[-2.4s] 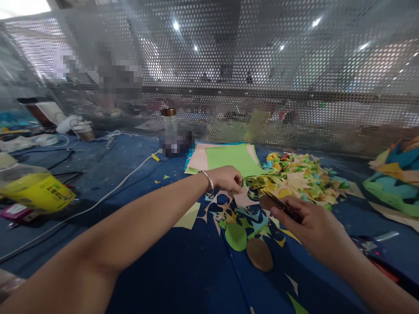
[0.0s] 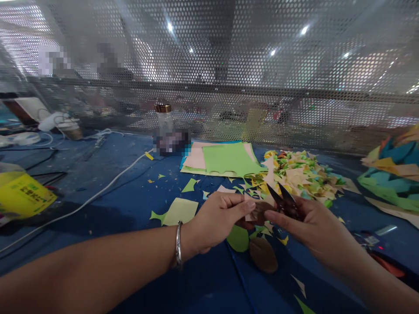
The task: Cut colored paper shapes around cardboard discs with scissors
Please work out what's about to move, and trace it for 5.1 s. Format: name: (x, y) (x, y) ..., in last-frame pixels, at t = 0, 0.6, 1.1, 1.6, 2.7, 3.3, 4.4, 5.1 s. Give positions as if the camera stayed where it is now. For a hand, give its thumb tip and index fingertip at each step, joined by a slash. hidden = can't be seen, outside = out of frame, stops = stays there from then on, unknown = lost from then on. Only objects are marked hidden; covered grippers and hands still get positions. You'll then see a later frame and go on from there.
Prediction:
dark thread-snip scissors: (285, 202) (286, 204) (279, 198) (270, 198) (269, 211) (266, 210) (270, 209) (280, 208)
small brown cardboard disc: (261, 212) (263, 213) (251, 203) (250, 202) (252, 208) (252, 210) (249, 210) (257, 213)
pale pink paper piece: (250, 208) (254, 203) (256, 191) (254, 187) (260, 191) (262, 198) (255, 222) (252, 200)
long scalloped pink paper strip: hidden hidden hidden hidden hidden hidden (281, 235) (280, 266)
left hand: (261, 204)/(262, 221) (260, 203)/(270, 222) (256, 206)/(260, 209) (255, 200)/(259, 203) (259, 209)/(262, 212) (258, 210)/(266, 214) (253, 213)/(257, 217) (267, 213)/(255, 212)
right hand: (262, 213)/(261, 213) (262, 216)/(269, 223) (269, 204)/(266, 218) (273, 200)/(270, 223) (267, 212)/(280, 235) (265, 213)/(286, 237) (268, 204)/(279, 223) (261, 213)/(262, 219)

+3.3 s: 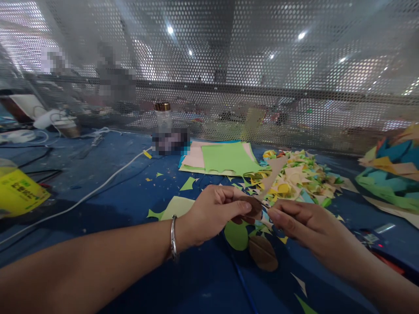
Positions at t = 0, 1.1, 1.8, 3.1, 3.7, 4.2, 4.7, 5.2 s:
dark thread-snip scissors: (266, 207) (270, 206) (280, 205) (266, 206) stops
pale pink paper piece: (262, 194) (254, 219) (251, 196) stops
long scalloped pink paper strip: hidden (280, 232) (280, 263) stops
left hand: (257, 207)/(266, 211) (252, 210)/(256, 215) (266, 209)/(254, 209) (264, 209)/(254, 211) (263, 208)/(251, 212) (264, 208)/(258, 213) (263, 209)/(259, 215) (262, 212)/(260, 218)
right hand: (264, 209)/(286, 235) (268, 201)/(279, 221) (260, 210)/(261, 216) (267, 207)/(276, 233) (268, 207)/(279, 234) stops

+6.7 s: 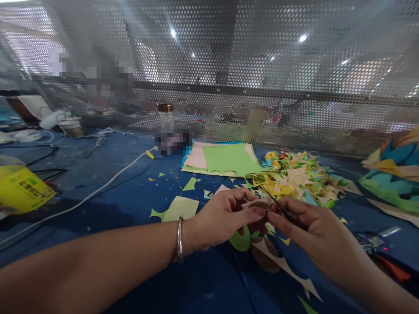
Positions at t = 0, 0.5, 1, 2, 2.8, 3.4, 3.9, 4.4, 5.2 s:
dark thread-snip scissors: (280, 208) (266, 200) (267, 204) (265, 205) (266, 208) (271, 208) (279, 215) (284, 207) (266, 206)
small brown cardboard disc: (259, 210) (249, 200) (255, 207) (253, 207) (253, 210) (257, 214) (257, 214) (259, 210) (254, 204)
pale pink paper piece: (253, 204) (248, 191) (253, 199) (252, 201) (253, 203) (259, 211) (258, 210) (256, 199) (254, 195)
left hand: (272, 215)/(260, 215) (255, 194)/(253, 202) (265, 205)/(258, 213) (265, 208)/(255, 211) (264, 211)/(254, 217) (282, 220)/(260, 221) (282, 221)/(259, 222) (270, 210)/(266, 216) (264, 207)/(258, 216)
right hand: (261, 217)/(265, 226) (273, 205)/(269, 227) (272, 204)/(276, 230) (268, 207)/(282, 235) (267, 211)/(284, 238) (271, 204)/(277, 227) (261, 216)/(266, 229) (266, 211)/(267, 219) (271, 206)/(277, 234)

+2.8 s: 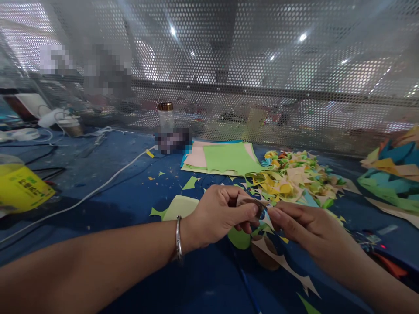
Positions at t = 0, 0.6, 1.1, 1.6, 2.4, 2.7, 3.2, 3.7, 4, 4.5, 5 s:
dark thread-snip scissors: (265, 207) (270, 206) (279, 214) (283, 206) (266, 204) (266, 206) stops
pale pink paper piece: (253, 201) (259, 209) (258, 208) (256, 197) (254, 193) (255, 198) (256, 200) (258, 201) (260, 202) stops
left hand: (263, 210)/(253, 216) (281, 218)/(260, 219) (281, 219)/(259, 221) (270, 208)/(265, 215) (263, 206)/(257, 214) (267, 211)/(259, 216) (265, 212)/(257, 218) (272, 215)/(260, 217) (270, 215)/(261, 221) (262, 215)/(258, 223) (261, 216)/(259, 222)
right hand: (267, 210)/(283, 237) (271, 202)/(277, 226) (261, 215)/(265, 227) (265, 210)/(267, 218) (271, 205)/(276, 232) (270, 207)/(278, 234) (268, 207)/(280, 236) (269, 209)/(279, 234) (269, 210)/(279, 234) (269, 211)/(282, 236) (269, 211)/(281, 238)

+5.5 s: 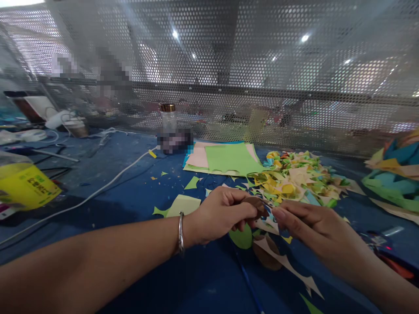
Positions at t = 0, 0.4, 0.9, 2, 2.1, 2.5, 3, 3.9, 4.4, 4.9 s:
dark thread-snip scissors: (270, 207) (269, 207) (268, 207) (285, 207) (283, 207) (278, 207) (279, 209) (282, 213) (277, 221) (281, 224)
small brown cardboard disc: (255, 207) (255, 208) (255, 210) (247, 211) (249, 214) (252, 229) (242, 261) stops
pale pink paper piece: (259, 203) (259, 203) (258, 205) (254, 205) (256, 211) (260, 213) (260, 230) (259, 248) stops
left hand: (259, 213)/(257, 223) (258, 217)/(258, 225) (252, 219)/(255, 227) (253, 221)/(255, 215) (252, 227)/(256, 228) (253, 226)/(260, 231) (255, 229)/(263, 233) (256, 213)/(263, 211) (246, 211)/(250, 204) (255, 220)/(253, 205)
right hand: (272, 210)/(287, 235) (271, 210)/(288, 238) (269, 211)/(289, 240) (270, 207)/(277, 220) (270, 208)/(277, 223) (270, 212)/(275, 227) unknown

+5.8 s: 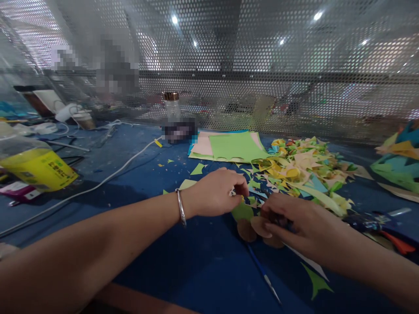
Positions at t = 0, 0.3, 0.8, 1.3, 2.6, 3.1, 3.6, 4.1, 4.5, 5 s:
dark thread-snip scissors: (278, 219) (284, 208) (292, 209) (299, 225) (300, 226) (300, 226) (300, 226) (300, 226) hidden hidden
small brown cardboard disc: (246, 230) (246, 230) (246, 230) (246, 230) (241, 239) (248, 195) (252, 188) (246, 186) (246, 186) hidden
pale pink paper piece: (261, 227) (265, 211) (271, 205) (272, 201) (272, 191) (270, 190) (267, 194) (265, 202) (264, 225) (265, 228)
long scalloped pink paper strip: (305, 260) (305, 260) (268, 208) (277, 208) (277, 208) (277, 208) (277, 208) hidden hidden hidden
green paper circle: (242, 212) (242, 212) (242, 212) (242, 212) (242, 212) (242, 212) (242, 212) (236, 202) (235, 201) (254, 197)
left hand: (240, 199)/(245, 201) (255, 242)/(248, 222) (239, 204)/(243, 203) (237, 206)/(241, 202) (250, 263)/(245, 235) (247, 198)/(252, 187) (249, 194)/(259, 185) (237, 205)/(234, 194) (238, 197)/(238, 195) (259, 194)/(254, 190)
right hand: (265, 218)/(269, 228) (271, 208)/(276, 218) (275, 201)/(279, 210) (274, 199)/(282, 210) (277, 191)/(276, 197) (277, 189)/(277, 196) (273, 192)/(271, 198) (270, 196)/(274, 208) (264, 214)/(274, 230) (269, 207)/(271, 206)

